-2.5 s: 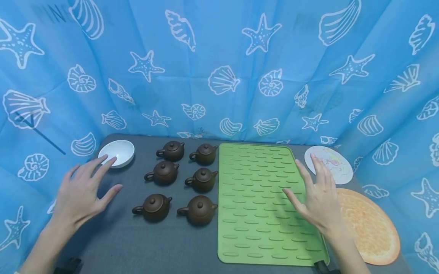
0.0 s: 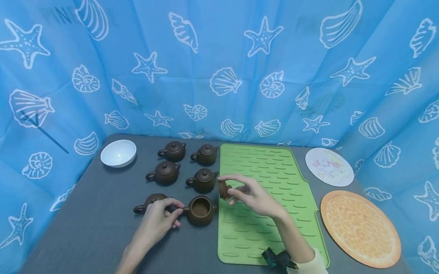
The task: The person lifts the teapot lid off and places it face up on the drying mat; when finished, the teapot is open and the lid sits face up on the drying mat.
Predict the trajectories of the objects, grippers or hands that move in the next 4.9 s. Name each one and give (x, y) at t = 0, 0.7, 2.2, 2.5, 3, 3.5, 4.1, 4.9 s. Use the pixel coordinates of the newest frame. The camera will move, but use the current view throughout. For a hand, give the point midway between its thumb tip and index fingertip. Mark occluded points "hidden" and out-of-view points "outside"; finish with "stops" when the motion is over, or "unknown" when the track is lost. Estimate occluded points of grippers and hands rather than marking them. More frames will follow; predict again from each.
brown clay teapot lid: (224, 190) (233, 191) (232, 199) stops
brown clay teapot lid: (204, 176) (204, 176) (204, 176) (204, 176) (204, 176) (204, 175) (207, 176) (240, 175)
left hand: (187, 210) (187, 210) (189, 199) (190, 188) (193, 177) stops
right hand: (228, 185) (237, 192) (236, 187) (227, 182) (209, 174) (207, 174) (212, 174) (244, 171)

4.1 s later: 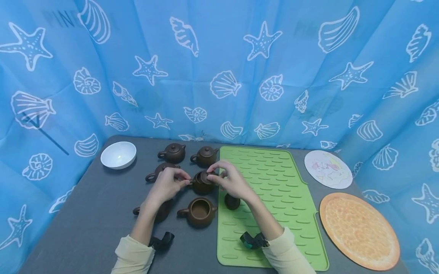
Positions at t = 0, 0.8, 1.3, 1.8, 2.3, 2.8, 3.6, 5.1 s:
brown clay teapot lid: (206, 177) (240, 176) (249, 184) (254, 198) (252, 202) stops
left hand: (193, 180) (193, 181) (193, 181) (193, 181) (193, 181) (193, 181) (195, 174) (198, 156)
right hand: (212, 176) (244, 173) (252, 186) (258, 198) (257, 203) (256, 203) (246, 179) (210, 149)

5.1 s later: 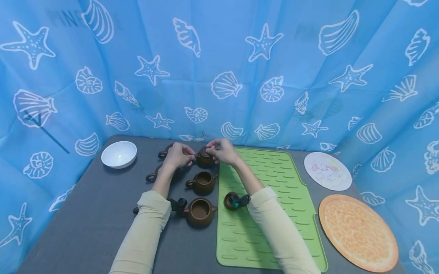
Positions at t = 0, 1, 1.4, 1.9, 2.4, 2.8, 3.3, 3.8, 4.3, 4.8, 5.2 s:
brown clay teapot lid: (206, 151) (238, 165) (254, 176) (271, 196) (273, 204) stops
left hand: (198, 156) (198, 156) (198, 156) (198, 156) (198, 156) (198, 156) (198, 157) (194, 156) (181, 151) (167, 150) (163, 151)
right hand: (210, 149) (244, 161) (257, 176) (275, 195) (275, 205) (273, 206) (273, 196) (248, 183) (221, 172) (198, 155) (184, 146)

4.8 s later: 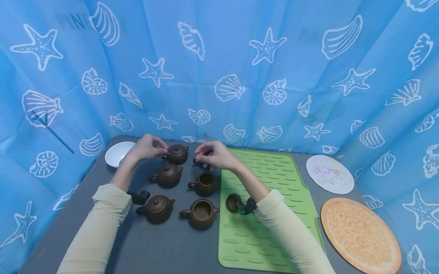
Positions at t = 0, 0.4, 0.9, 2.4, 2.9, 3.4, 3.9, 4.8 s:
brown clay teapot lid: (177, 149) (177, 149) (176, 149) (215, 157) (229, 171) (235, 176) (233, 181) (233, 180)
right hand: (200, 157) (187, 147) (180, 147) (219, 155) (234, 170) (239, 176) (238, 180) (237, 179)

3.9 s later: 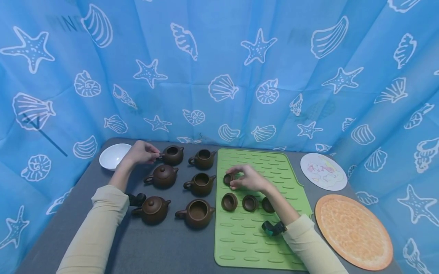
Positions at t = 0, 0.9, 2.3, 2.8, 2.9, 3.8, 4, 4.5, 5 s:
brown clay teapot lid: (163, 171) (163, 171) (163, 171) (162, 171) (162, 171) (200, 174) (216, 167) (238, 168) (248, 178)
left hand: (162, 155) (160, 155) (149, 176) stops
right hand: (233, 179) (232, 178) (173, 168) (165, 169) (165, 169) (206, 168) (220, 163) (240, 169) (252, 177)

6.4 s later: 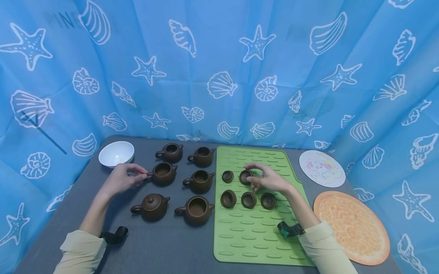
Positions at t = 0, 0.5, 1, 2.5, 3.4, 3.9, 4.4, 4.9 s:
brown clay teapot lid: (152, 202) (152, 202) (152, 202) (151, 202) (205, 184) (238, 170) (262, 171) (264, 179)
left hand: (150, 175) (148, 177) (146, 183) (140, 205) stops
right hand: (251, 173) (250, 170) (227, 172) (153, 200) (208, 180) (240, 171) (266, 170) (269, 178)

